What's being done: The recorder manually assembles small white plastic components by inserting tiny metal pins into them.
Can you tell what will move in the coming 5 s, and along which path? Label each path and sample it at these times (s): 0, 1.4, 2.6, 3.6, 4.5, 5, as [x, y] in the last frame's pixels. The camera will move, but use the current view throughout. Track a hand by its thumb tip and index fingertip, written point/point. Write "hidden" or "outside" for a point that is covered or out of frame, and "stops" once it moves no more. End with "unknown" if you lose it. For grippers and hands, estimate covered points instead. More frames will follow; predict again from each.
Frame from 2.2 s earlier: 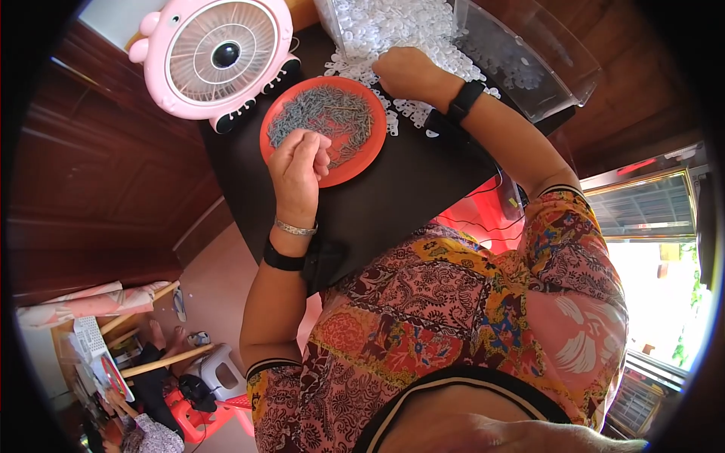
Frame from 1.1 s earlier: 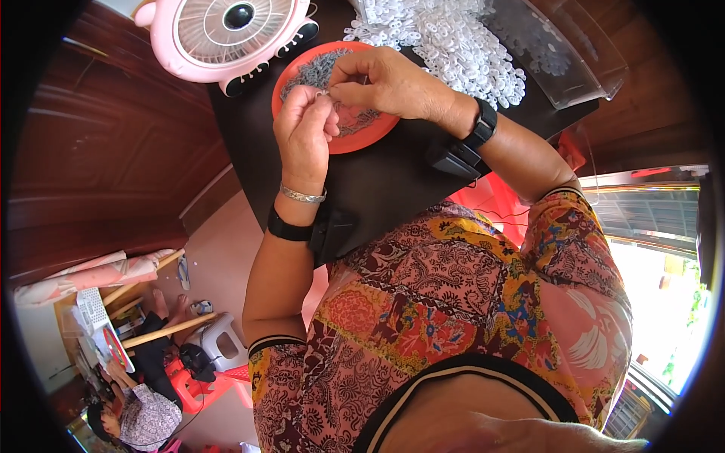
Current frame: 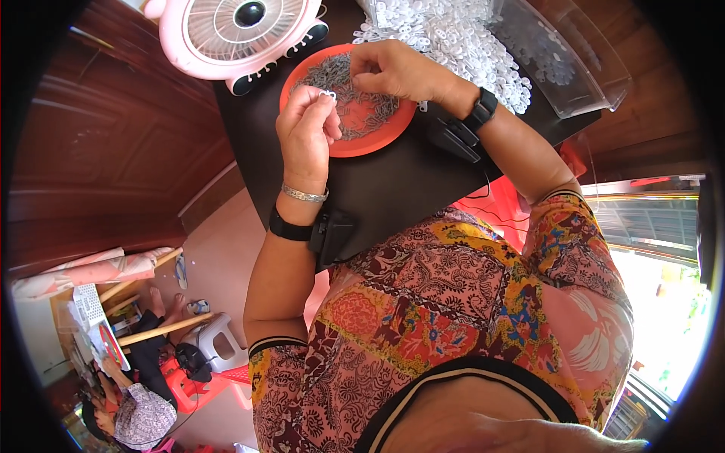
small white plastic piece with holes: [328, 95] [348, 106] [337, 100] [343, 104] [347, 107] [351, 107]
white oval plastic piece: hidden hidden [413, 71] [354, 90] [353, 92] [351, 98]
left hand: [326, 95]/[329, 105] [347, 105]/[349, 117] [336, 101]/[337, 113] [343, 105]/[345, 114] [346, 109]/[348, 118] [348, 108]/[350, 119]
right hand: [362, 86]/[360, 78] [346, 98]/[351, 105] [419, 74]/[417, 65] [366, 91]/[347, 85] [363, 92]/[346, 87] [364, 99]/[348, 93]

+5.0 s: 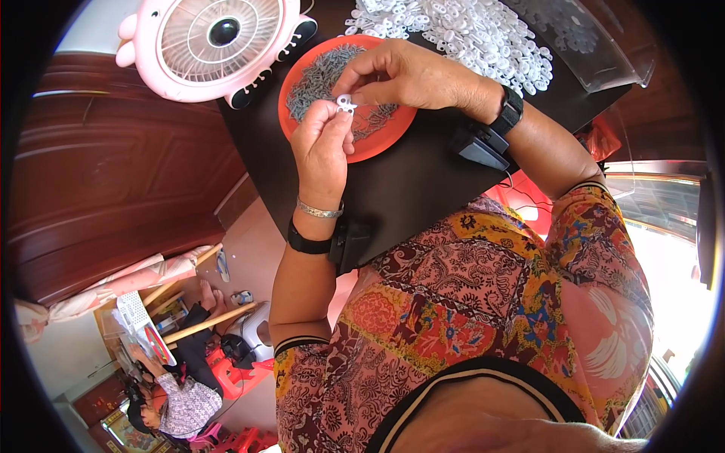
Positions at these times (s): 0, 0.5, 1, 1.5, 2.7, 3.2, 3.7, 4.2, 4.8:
left hand: [344, 111]/[349, 122] [336, 108]/[347, 114] [327, 106]/[344, 113] [331, 106]/[353, 117] [315, 105]/[335, 114] [324, 102]/[341, 106] [332, 107]/[347, 120] unknown
right hand: [358, 100]/[341, 96] [356, 120]/[335, 100] [348, 124]/[333, 103] [350, 121]/[352, 110] [429, 56]/[429, 55] [337, 97]/[338, 90] [340, 102]/[335, 97] [359, 117]/[357, 114] [335, 81]/[328, 77]

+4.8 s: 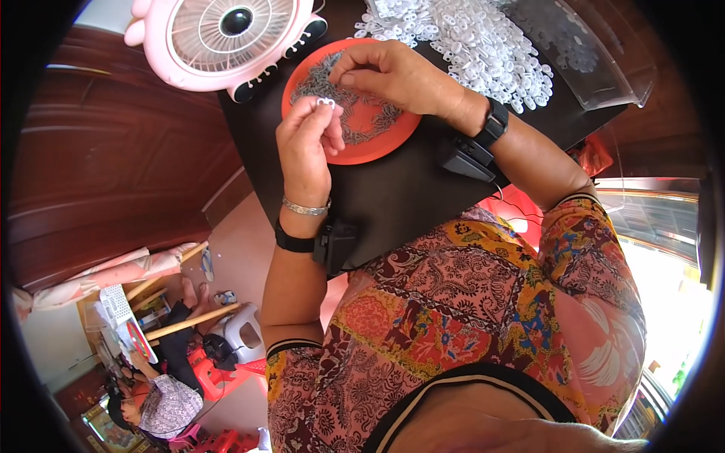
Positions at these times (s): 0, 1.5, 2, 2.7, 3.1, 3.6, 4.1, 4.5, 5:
small white plastic piece with holes: [326, 103] [335, 106] [335, 105] [335, 106] [335, 108] [318, 104] [319, 104] [319, 101] [308, 103]
tiny metal pin: hidden [335, 99] [335, 99] [336, 100] hidden hidden hidden hidden [308, 96]
left hand: [325, 104]/[339, 113] [335, 106]/[344, 116] [334, 107]/[344, 118] [335, 108]/[343, 121] [338, 108]/[345, 121] [316, 105]/[327, 116] [316, 104]/[328, 116] [314, 103]/[328, 114] [303, 104]/[318, 113]
right hand: [343, 81]/[336, 77] [332, 91]/[340, 100] [332, 91]/[340, 100] [330, 93]/[339, 101] [331, 100]/[340, 105] [378, 24]/[373, 24] [403, 43]/[405, 41] [364, 62]/[356, 59] [358, 99]/[350, 87]

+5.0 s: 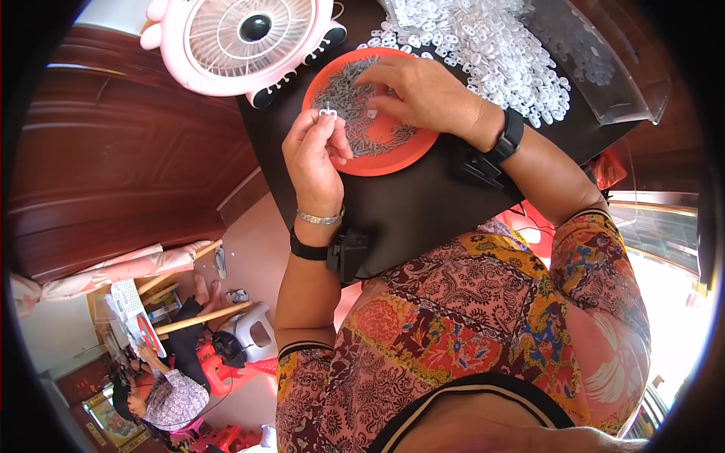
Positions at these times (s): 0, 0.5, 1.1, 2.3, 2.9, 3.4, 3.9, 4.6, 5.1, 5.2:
small white plastic piece with holes: [328, 113] [328, 112] [332, 114] [338, 115] [338, 116] [341, 117] [352, 118] [352, 118] [353, 126] [353, 128]
tiny metal pin: [328, 106] [328, 106] hidden [338, 108] [338, 110] [342, 110] [352, 112] hidden hidden hidden
left hand: [323, 114]/[338, 124] [324, 114]/[338, 123] [330, 115]/[343, 125] [333, 118]/[347, 125] [330, 116]/[349, 128] [334, 118]/[350, 128] [351, 122]/[358, 131] [353, 122]/[358, 134] [344, 119]/[357, 129] [343, 117]/[359, 127]
right hand: [378, 110]/[370, 97] [383, 118]/[371, 109] [402, 49]/[407, 41] [366, 120]/[349, 112] [363, 133]/[351, 118] [367, 115]/[358, 111] [364, 96]/[353, 92] [362, 109]/[353, 103] [362, 129]/[350, 114] [363, 132]/[350, 119]

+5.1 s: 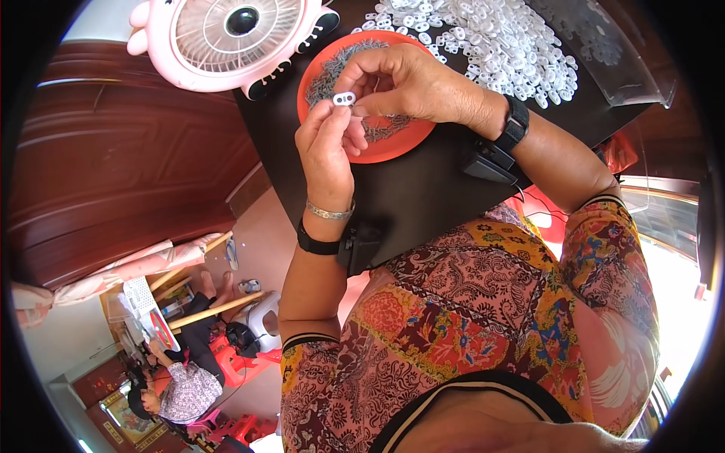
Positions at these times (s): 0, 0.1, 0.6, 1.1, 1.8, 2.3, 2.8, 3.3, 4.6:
small white plastic piece with holes: [348, 112] [349, 114] [348, 112] [349, 101] [351, 84] hidden hidden hidden hidden
small white plastic piece with holes: [389, 111] [389, 111] [389, 111] [389, 111] [389, 111] [389, 111] [389, 111] [370, 100] [336, 102]
white oval plastic piece: [344, 99] [345, 102] [350, 105] [350, 96] [352, 80] hidden hidden hidden hidden
left hand: [338, 105]/[353, 116] [338, 104]/[355, 113] [332, 102]/[352, 116] [335, 108]/[361, 115] [320, 111]/[344, 120] [324, 101]/[349, 112] [313, 100]/[337, 110] [321, 100]/[340, 109] [333, 101]/[341, 107]
right hand: [358, 114]/[344, 100] [358, 118]/[344, 105] [354, 125]/[341, 103] [357, 124]/[348, 108] [358, 99]/[345, 74] outside [401, 92]/[393, 81] [382, 101]/[377, 90] [375, 96]/[366, 84]

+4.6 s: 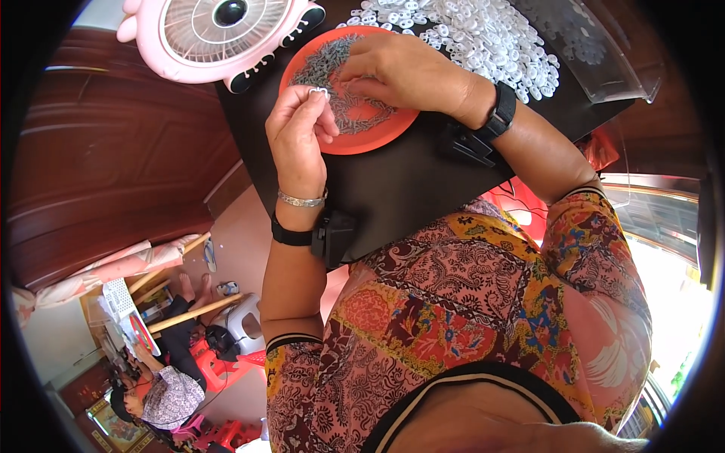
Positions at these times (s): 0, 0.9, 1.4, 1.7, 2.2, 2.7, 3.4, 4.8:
small white plastic piece with holes: [319, 92] [333, 95] [336, 96] [336, 97] [334, 99] [329, 97] [340, 100] [317, 92]
tiny metal pin: hidden [334, 86] [335, 90] [335, 92] hidden hidden hidden [316, 86]
left hand: [317, 92]/[324, 99] [331, 95]/[339, 104] [331, 97]/[340, 105] [332, 99]/[341, 108] [336, 100]/[342, 109] [326, 97]/[331, 106] [336, 100]/[344, 110] [306, 93]/[321, 96]
right hand: [359, 89]/[349, 77] [339, 71]/[339, 79] [336, 79]/[339, 85] [334, 84]/[339, 91] [335, 92]/[342, 97] [354, 41]/[359, 37] [415, 28]/[409, 27] [346, 84]/[337, 83]

